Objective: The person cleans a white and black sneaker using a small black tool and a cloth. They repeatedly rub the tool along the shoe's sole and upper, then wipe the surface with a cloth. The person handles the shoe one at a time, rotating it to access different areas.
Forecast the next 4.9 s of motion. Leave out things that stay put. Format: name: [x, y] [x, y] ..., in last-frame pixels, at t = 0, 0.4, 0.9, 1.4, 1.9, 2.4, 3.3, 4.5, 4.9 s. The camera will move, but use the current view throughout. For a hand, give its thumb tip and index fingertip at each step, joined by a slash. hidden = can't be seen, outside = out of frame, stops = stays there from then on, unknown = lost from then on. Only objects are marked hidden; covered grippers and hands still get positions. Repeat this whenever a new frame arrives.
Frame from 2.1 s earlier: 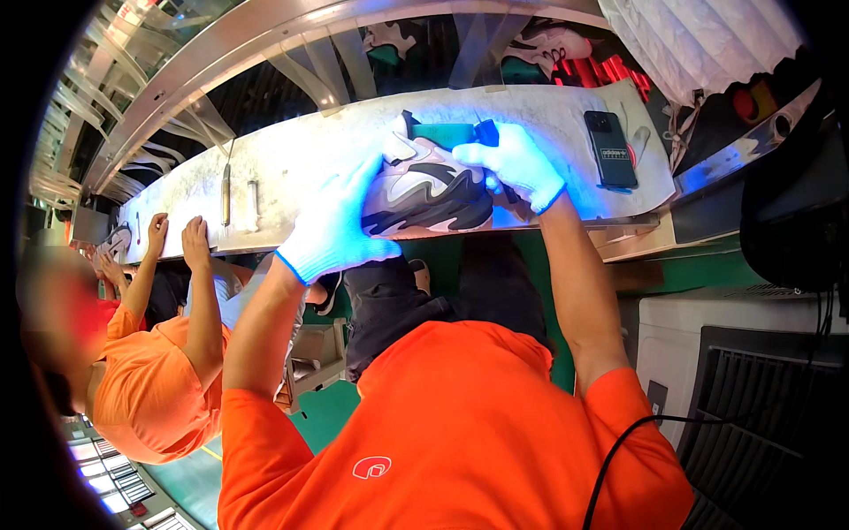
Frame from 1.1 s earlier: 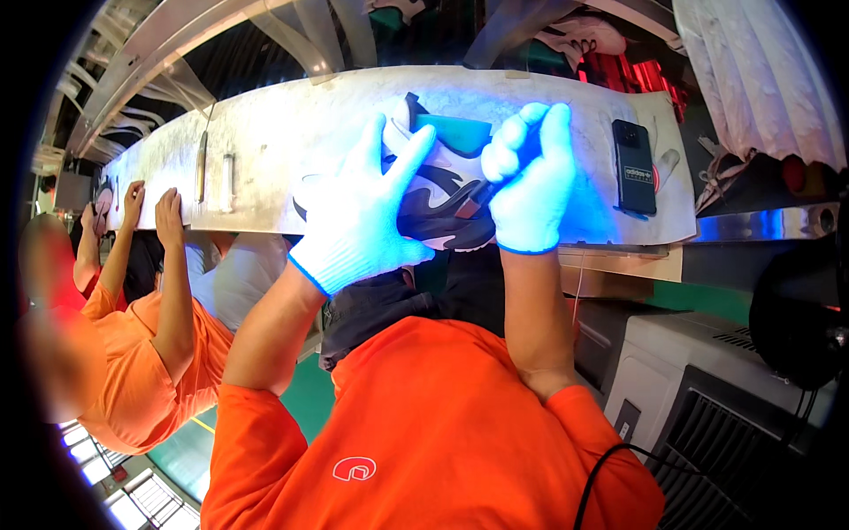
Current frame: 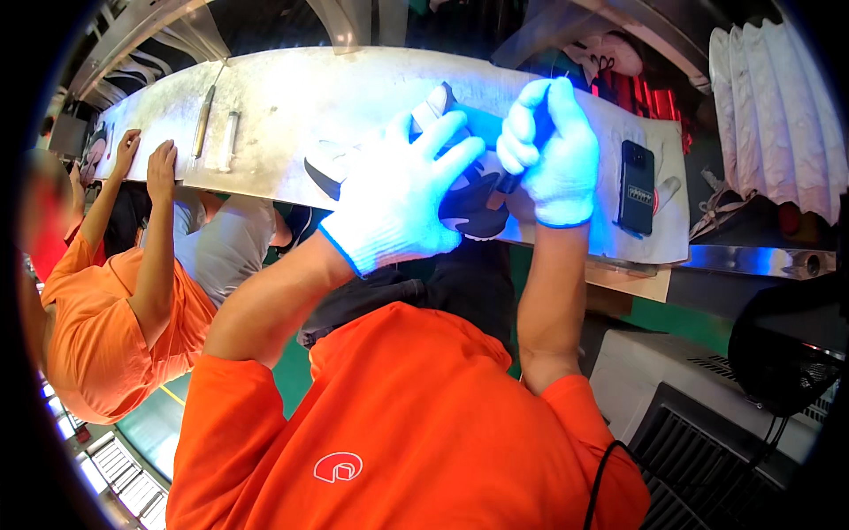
white and black sneaker: [444, 179] [444, 182] [432, 188] [426, 184] [431, 189] [425, 189] [440, 189] [395, 221] [400, 209]
black-handled knife tool: [521, 156] [545, 152] [571, 161] stops
left hand: [448, 224]/[476, 142] [442, 235]/[473, 156] [437, 243]/[470, 181] [434, 245]/[462, 173] [423, 242]/[430, 132] [420, 239]/[428, 152] [421, 245]/[407, 133] [378, 252]/[371, 176] [396, 253]/[384, 164]
right hand: [569, 84]/[534, 96] [581, 94]/[545, 109] [478, 257]/[478, 186] [466, 241]/[465, 195] [457, 235]/[476, 183] [434, 237]/[502, 172] [448, 239]/[479, 187] [434, 267]/[473, 208] [424, 267]/[459, 185]

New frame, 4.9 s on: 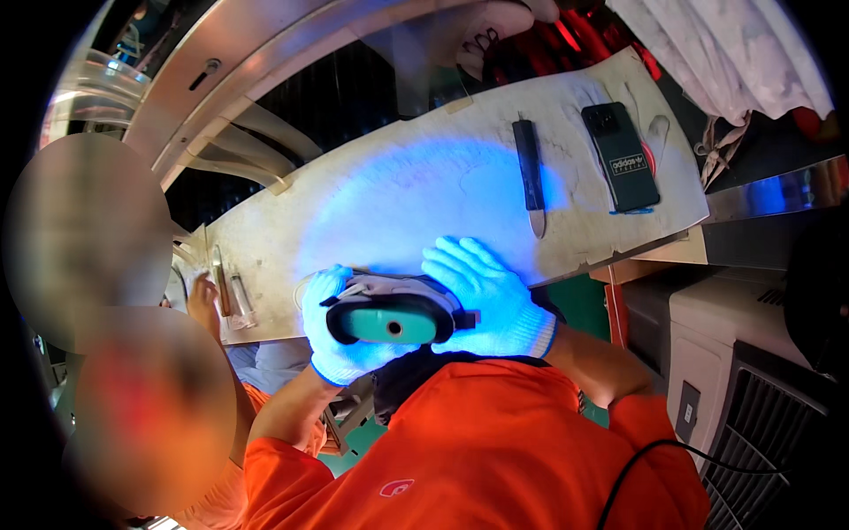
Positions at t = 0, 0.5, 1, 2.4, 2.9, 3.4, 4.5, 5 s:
white and black sneaker: [391, 307] [378, 260] [402, 306] [390, 201] [392, 205] [366, 160] hidden hidden
black-handled knife tool: [529, 175] [529, 175] [529, 175] [489, 236] [519, 192] hidden [529, 215] [521, 188]
left hand: [409, 342]/[358, 276] [282, 279]/[288, 257] [331, 324]/[293, 272] [373, 261]/[335, 197] [382, 265]/[340, 215] [319, 286]/[206, 301] [364, 85]/[357, 82] [352, 52]/[363, 52]
right hand: [439, 343]/[430, 263] [413, 271]/[414, 239] [476, 291]/[462, 251] [467, 221]/[476, 216] [509, 191]/[520, 166] [490, 245]/[471, 178] [527, 226]/[539, 201] [517, 211]/[522, 181]

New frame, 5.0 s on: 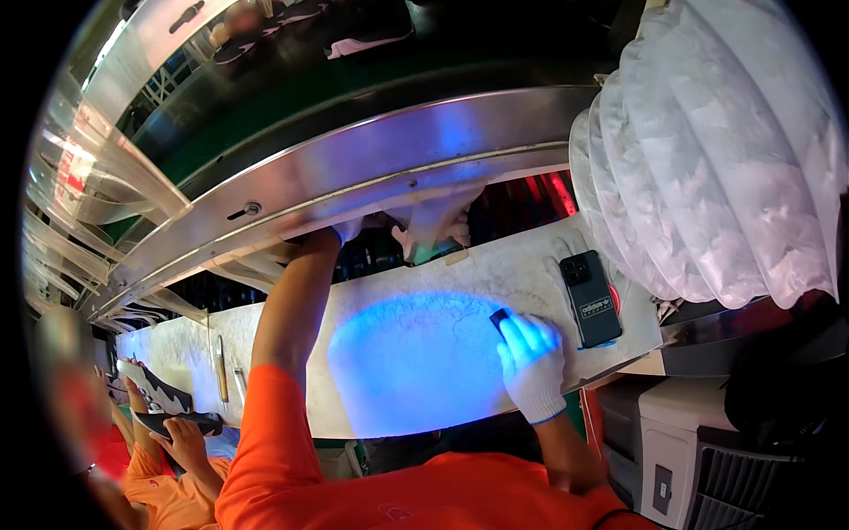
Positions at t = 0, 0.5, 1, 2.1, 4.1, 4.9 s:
white and black sneaker: hidden [399, 222] [377, 369] [342, 476] [353, 508] [308, 494]
black-handled knife tool: [505, 329] [513, 333] [519, 353] [514, 324] outside [293, 501]
left hand: [364, 177]/[372, 177] [378, 179]/[389, 180] [356, 419]/[349, 388] [389, 522]/[334, 489] outside/[354, 506] [324, 520]/[293, 472]
right hand: [501, 347]/[507, 323] [512, 340]/[526, 316] [410, 399]/[403, 364] [514, 329]/[539, 301] [298, 455]/[307, 472] [288, 411]/[284, 429]

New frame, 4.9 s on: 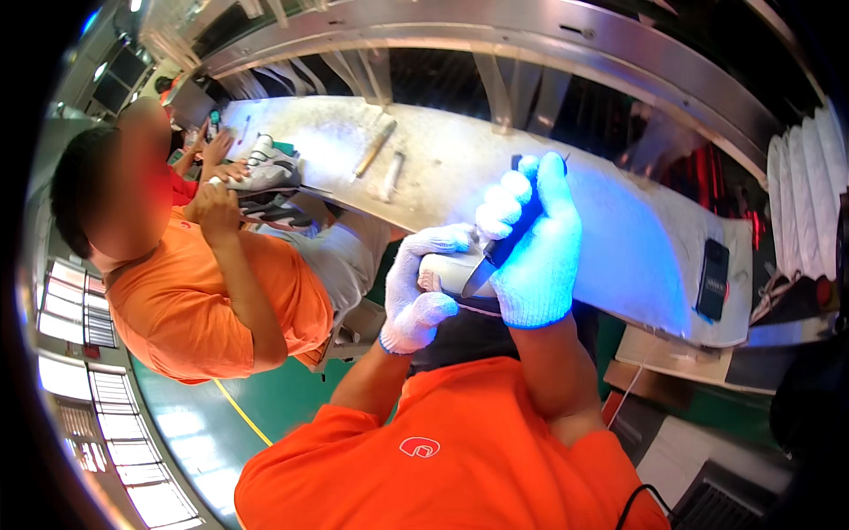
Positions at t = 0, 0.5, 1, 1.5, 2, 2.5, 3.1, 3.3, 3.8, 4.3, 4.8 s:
white and black sneaker: [455, 272] [457, 247] [467, 255] [459, 263] [465, 268] [463, 271] [455, 276] [456, 276] [458, 276] [452, 281] [438, 280]
black-handled knife tool: [512, 232] [538, 198] [571, 209] [534, 211] [559, 209] [564, 217] [529, 224] [537, 224] [553, 219] [531, 224] [507, 227]
left hand: [451, 309]/[453, 242] [444, 283]/[458, 218] [461, 290]/[479, 227] [457, 302]/[469, 238] [453, 295]/[470, 240] [458, 305]/[472, 244] [449, 310]/[470, 250] [449, 309]/[470, 250] [454, 317]/[472, 252] [450, 327]/[463, 256] [442, 320]/[448, 254]
right hand: [558, 157]/[536, 170] [580, 152]/[554, 138] [613, 160]/[582, 139] [571, 147]/[539, 141] [609, 153]/[571, 133] [598, 158]/[566, 143] [563, 161]/[529, 149] [576, 162]/[540, 149] [585, 162]/[550, 148] [543, 161]/[512, 156] [547, 165]/[510, 151]

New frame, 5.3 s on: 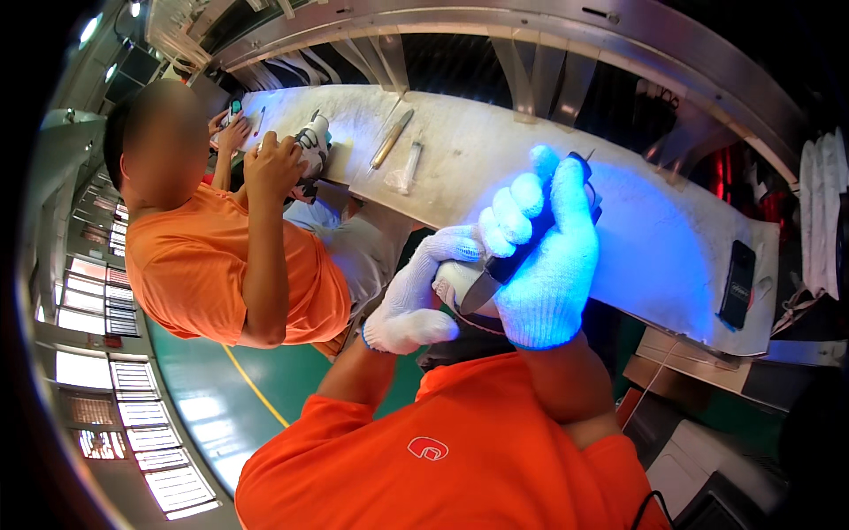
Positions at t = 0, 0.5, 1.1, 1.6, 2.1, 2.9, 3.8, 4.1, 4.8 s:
white and black sneaker: [462, 284] [510, 232] [532, 204] [533, 201] [576, 238] [570, 274] [575, 270] stops
black-handled knife tool: [525, 238] [589, 260] [581, 277] [585, 272] [614, 164] [703, 350] [682, 344] [690, 344] [687, 338]
left hand: [457, 328]/[472, 251] [441, 236]/[465, 190] [469, 125]/[509, 126] [480, 144]/[527, 126] [572, 325]/[567, 247] [577, 352]/[557, 311] [587, 344]/[570, 302] [590, 344]/[572, 303] [591, 346]/[579, 310]
right hand: [580, 164]/[541, 148] [623, 188]/[611, 178] [582, 284]/[597, 259] [578, 295]/[595, 272] [607, 177]/[603, 181] [750, 324]/[708, 265] [730, 278]/[701, 229] [723, 280]/[705, 240] [696, 255]/[684, 243]

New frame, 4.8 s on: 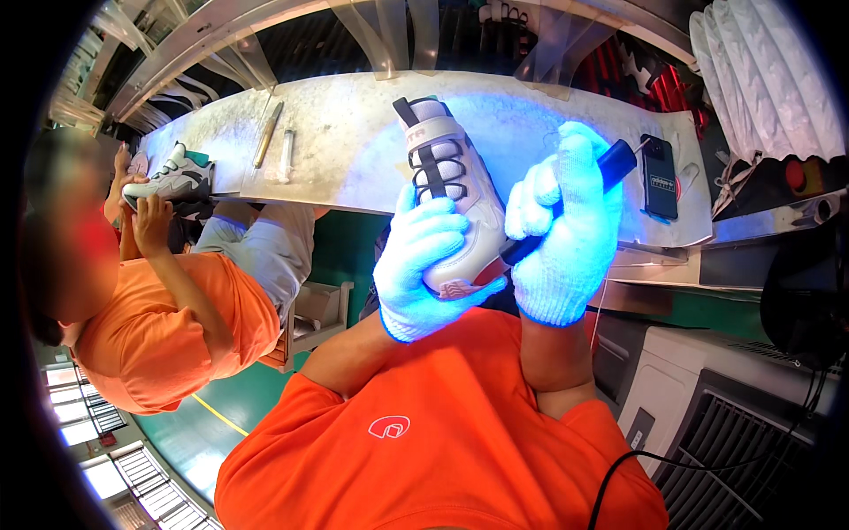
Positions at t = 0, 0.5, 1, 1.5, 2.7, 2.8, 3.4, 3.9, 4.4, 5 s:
white and black sneaker: [454, 199] [449, 194] [447, 196] [444, 193] [417, 172] [408, 149] [451, 222] [462, 241] [467, 230] [427, 172]
black-handled knife tool: [557, 212] [545, 203] [552, 206] [534, 198] [574, 148] [577, 134] [590, 163] stops
left hand: [500, 276]/[465, 238] [498, 275]/[462, 239] [489, 274]/[448, 235] [487, 276]/[450, 232] [453, 251]/[402, 188] [429, 223]/[382, 160] [340, 212]/[382, 168] [370, 169]/[405, 155] [390, 139]/[421, 129] [494, 251]/[498, 229]
right hand: [574, 140]/[558, 133] [553, 130]/[534, 119] [584, 116]/[554, 128] [539, 120]/[521, 118] [561, 111]/[569, 107] [559, 132]/[590, 117] [499, 308]/[472, 231] [493, 323]/[487, 273] [507, 284]/[499, 267] [407, 119]/[405, 98]

